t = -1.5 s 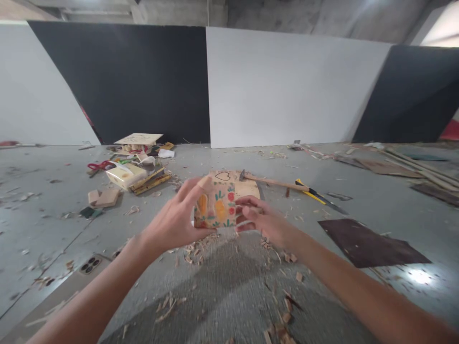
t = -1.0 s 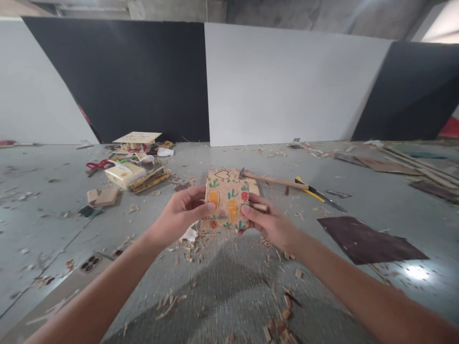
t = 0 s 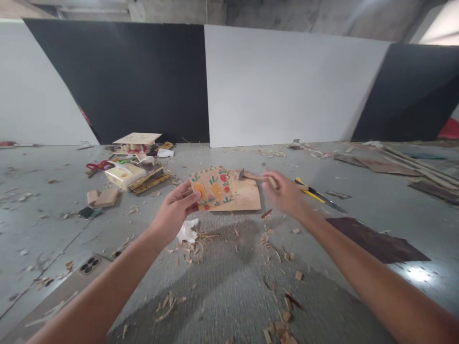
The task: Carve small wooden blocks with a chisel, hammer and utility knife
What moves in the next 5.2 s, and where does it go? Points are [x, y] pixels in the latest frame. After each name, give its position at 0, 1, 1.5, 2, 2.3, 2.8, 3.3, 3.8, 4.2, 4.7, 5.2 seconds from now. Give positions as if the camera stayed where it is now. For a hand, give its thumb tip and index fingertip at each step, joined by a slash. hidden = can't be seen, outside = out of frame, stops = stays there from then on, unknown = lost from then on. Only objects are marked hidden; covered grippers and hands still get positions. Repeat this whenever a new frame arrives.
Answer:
small painted wooden block: [212, 188] [184, 223] [205, 214] [218, 215] [223, 211] [227, 209] [227, 207] [216, 196] [217, 197] [223, 201] [218, 200]
wooden-handled chisel: [273, 183] [190, 150] [243, 212] [247, 202] [253, 197] [258, 197] [257, 196] [250, 229] stops
wooden-handled hammer: [264, 179] [61, 189] [61, 189] [61, 189] [61, 189] hidden hidden hidden hidden hidden hidden
left hand: [202, 194]/[205, 184] [206, 212]/[214, 216] [205, 206]/[222, 216] [212, 204]/[233, 215] [210, 200]/[227, 201] [223, 219]/[228, 206] [216, 210]/[228, 202] [198, 193]/[213, 182] [201, 196]/[216, 182] [206, 200]/[223, 188] [204, 200]/[222, 189]
right hand: [265, 187]/[262, 180] [179, 148]/[177, 147] [232, 223]/[233, 212] [236, 211]/[244, 205] [243, 205]/[250, 198] [245, 204]/[253, 196] [248, 199]/[253, 195] [253, 241]/[243, 231] [251, 239]/[240, 228] [250, 237]/[237, 228] [251, 239]/[236, 229]

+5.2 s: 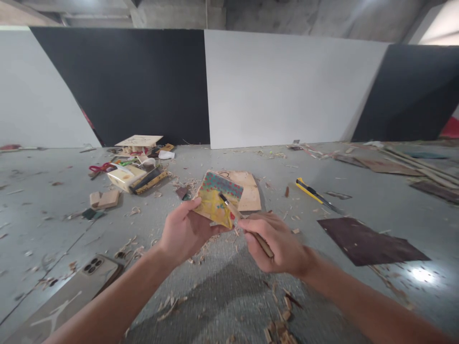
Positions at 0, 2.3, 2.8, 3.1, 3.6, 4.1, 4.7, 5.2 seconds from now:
small painted wooden block: [218, 200] [233, 235] [228, 221] [227, 227] [225, 231] [223, 222] [231, 237] [227, 234]
wooden-handled chisel: [247, 226] [296, 241] [279, 204] [270, 211] [269, 208] [266, 211] [259, 223] [258, 243]
left hand: [204, 200]/[222, 189] [226, 249]/[232, 215] [222, 220]/[223, 210] [226, 225]/[229, 223] [225, 219]/[222, 202] [223, 226]/[227, 207] [226, 257]/[230, 217] [231, 253]/[227, 228]

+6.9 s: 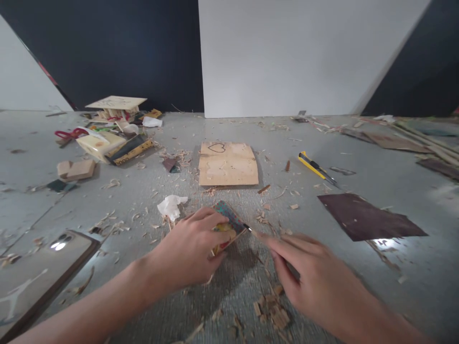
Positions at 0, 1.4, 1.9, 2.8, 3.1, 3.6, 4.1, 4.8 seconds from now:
wooden-handled chisel: [264, 240] [262, 241] [256, 235] [261, 223] [263, 243] [255, 241] [251, 236] [239, 225]
right hand: [279, 254]/[255, 237] [268, 247]/[247, 231] [262, 241]/[243, 227] [266, 228]/[247, 214] [273, 253]/[250, 239] [270, 254]/[248, 239] [263, 250]/[243, 233] [248, 233]/[233, 224]

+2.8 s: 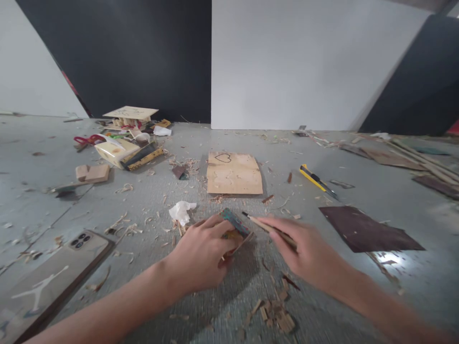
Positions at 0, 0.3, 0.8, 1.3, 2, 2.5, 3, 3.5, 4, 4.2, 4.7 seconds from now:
small painted wooden block: [235, 230] [235, 232] [234, 230] [234, 230] [232, 227] [230, 227] [227, 233] [229, 225] stops
wooden-handled chisel: [269, 229] [270, 249] [264, 247] [259, 242] [248, 231] [256, 217] [264, 229] [256, 238] [250, 239] [251, 238] [245, 236]
left hand: [230, 255]/[239, 249] [232, 256]/[240, 247] [231, 252]/[238, 251] [233, 252]/[237, 250] [229, 252]/[234, 248] [226, 249]/[234, 246] [223, 254]/[238, 214] [224, 251]/[223, 204] [228, 253]/[217, 217] stops
right hand: [273, 234]/[255, 221] [280, 258]/[258, 245] [278, 259]/[257, 245] [271, 255]/[251, 239] [256, 239]/[241, 230] [259, 227]/[244, 213] [265, 227]/[249, 217] [263, 241]/[245, 233] [260, 248]/[242, 234] [258, 244]/[242, 234] [257, 248]/[239, 234]

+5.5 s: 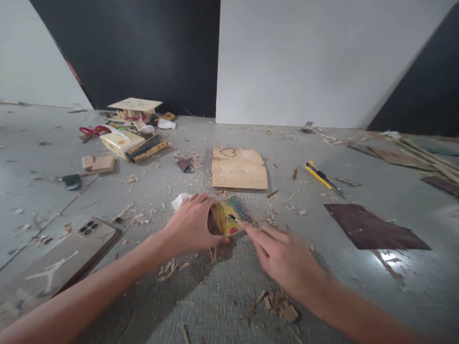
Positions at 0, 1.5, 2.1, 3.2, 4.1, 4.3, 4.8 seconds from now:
small painted wooden block: [230, 217] [221, 197] [212, 200] [228, 207] [225, 212] [226, 211] [215, 177]
wooden-handled chisel: [246, 226] [265, 220] [269, 216] [257, 201] [247, 211] [250, 206] [261, 182]
left hand: [230, 244]/[220, 211] [197, 206]/[219, 185] [199, 203]/[210, 201] [215, 198]/[231, 204] [220, 221]/[227, 208] [218, 213]/[227, 206] [221, 172]/[221, 166]
right hand: [258, 238]/[241, 225] [272, 227]/[256, 216] [271, 221]/[268, 220] [251, 198]/[261, 208] [241, 207]/[253, 215] [242, 206]/[254, 214] [268, 190]/[276, 192]

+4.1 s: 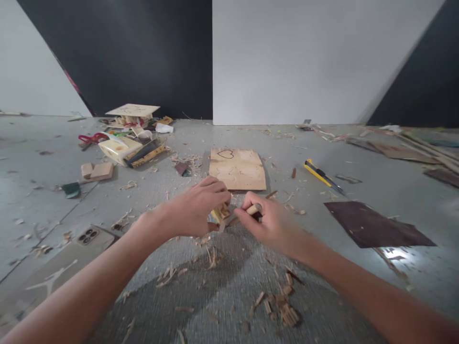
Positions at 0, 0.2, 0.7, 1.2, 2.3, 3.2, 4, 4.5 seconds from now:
small painted wooden block: [222, 216] [223, 214] [211, 181] [214, 173] [221, 181] [225, 207] [230, 221] [229, 220]
wooden-handled chisel: [244, 214] [247, 209] [257, 184] [237, 207] [239, 210] [251, 204] [244, 218] [246, 219]
left hand: [218, 225]/[224, 211] [216, 217]/[224, 210] [216, 176]/[217, 169] [233, 187]/[227, 173] [240, 195]/[234, 184] [229, 217]/[217, 191] [236, 241]/[226, 218] [231, 238]/[222, 220]
right hand: [238, 210]/[249, 218] [239, 210]/[250, 217] [264, 192]/[272, 194] [236, 214]/[238, 231] [236, 217]/[235, 229] [258, 208]/[243, 197] [270, 246]/[246, 226] [253, 228]/[238, 219]

